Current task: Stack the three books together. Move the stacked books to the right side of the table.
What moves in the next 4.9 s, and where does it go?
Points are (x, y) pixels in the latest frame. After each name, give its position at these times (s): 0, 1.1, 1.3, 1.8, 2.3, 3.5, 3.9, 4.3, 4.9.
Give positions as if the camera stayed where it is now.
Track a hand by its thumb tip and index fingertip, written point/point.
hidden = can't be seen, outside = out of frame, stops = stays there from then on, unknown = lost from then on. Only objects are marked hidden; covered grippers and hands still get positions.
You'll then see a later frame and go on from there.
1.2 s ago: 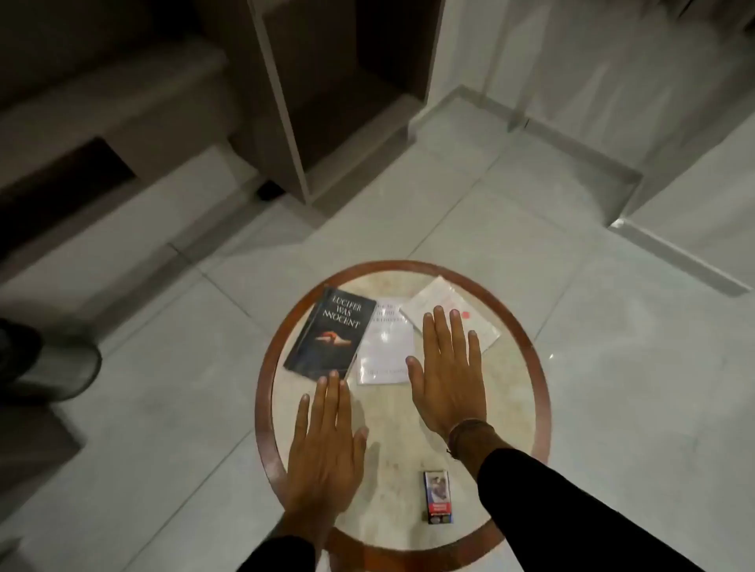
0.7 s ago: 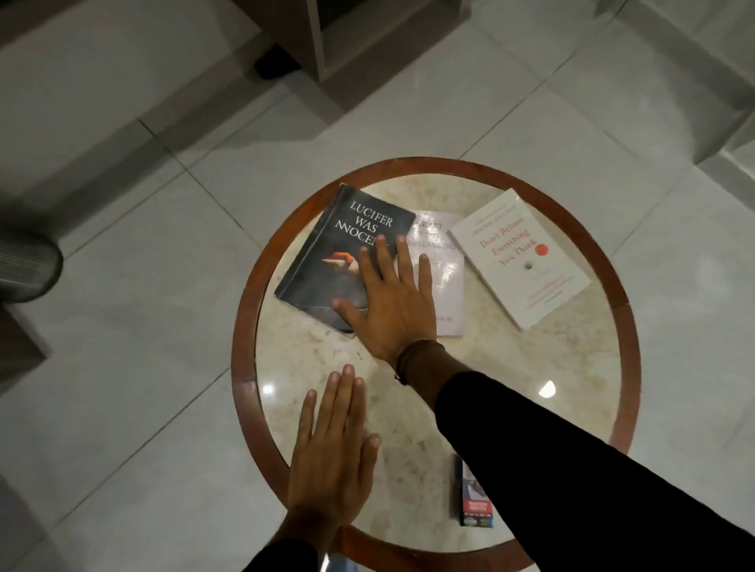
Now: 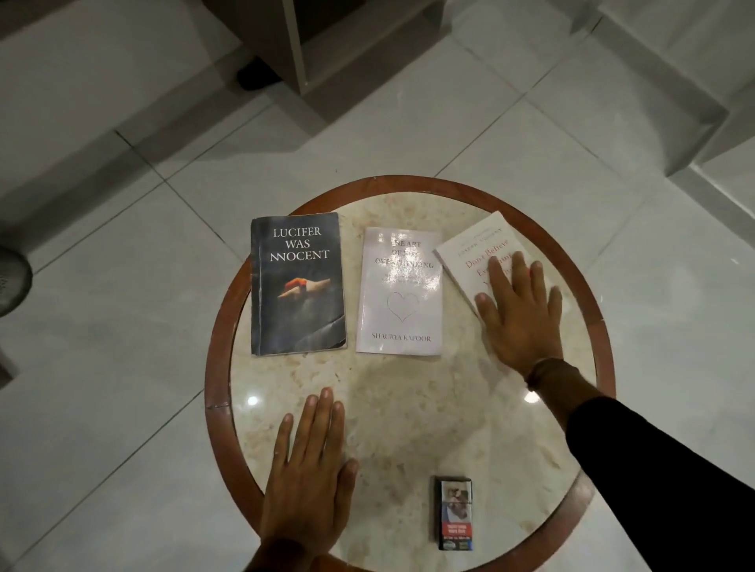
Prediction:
black book, Lucifer Was Innocent: (298, 283) (298, 283) (298, 283) hidden hidden hidden hidden hidden (312, 239)
pale pink book, The Art of Not Overthinking: (401, 290) (396, 287) (386, 268) (299, 282) (296, 280) hidden hidden hidden (311, 256)
white book, Don't Believe Everything You Think: (495, 271) (521, 282) (521, 282) (521, 282) (522, 288) (294, 274) (293, 273) (294, 279) (304, 277)
left hand: (353, 454)/(336, 404) (352, 458)/(337, 402) (350, 458)/(336, 403) (353, 455)/(338, 402) (344, 459)/(330, 405) (353, 453)/(339, 400) (263, 293)/(234, 288) (287, 290)/(259, 268) (273, 285)/(256, 264)
right hand: (482, 294)/(500, 262) (428, 303)/(427, 300) (409, 291)/(403, 282) (327, 288)/(351, 288) (500, 311)/(564, 309) (314, 297)/(347, 285) (319, 269)/(352, 256) (316, 279)/(341, 254) (333, 287)/(342, 257)

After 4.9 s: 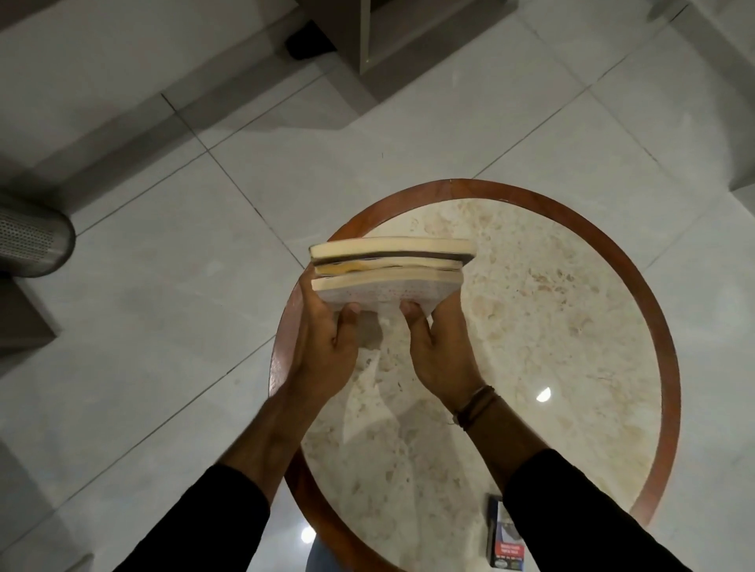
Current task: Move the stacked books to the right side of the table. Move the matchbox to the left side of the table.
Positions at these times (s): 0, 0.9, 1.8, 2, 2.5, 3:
white book, Don't Believe Everything You Think: (387, 289) (609, 377) stops
small red and blue matchbox: (508, 535) (508, 535) (508, 535) (509, 532) (456, 407) (409, 314)
left hand: (354, 295)/(332, 267) (579, 393)/(561, 357) (434, 444)/(410, 393) (373, 444)/(356, 392) stops
right hand: (412, 300)/(423, 269) (625, 396)/(624, 381) (547, 539)/(568, 522) (477, 561)/(515, 522) (433, 431)/(453, 403) (387, 339)/(417, 314)

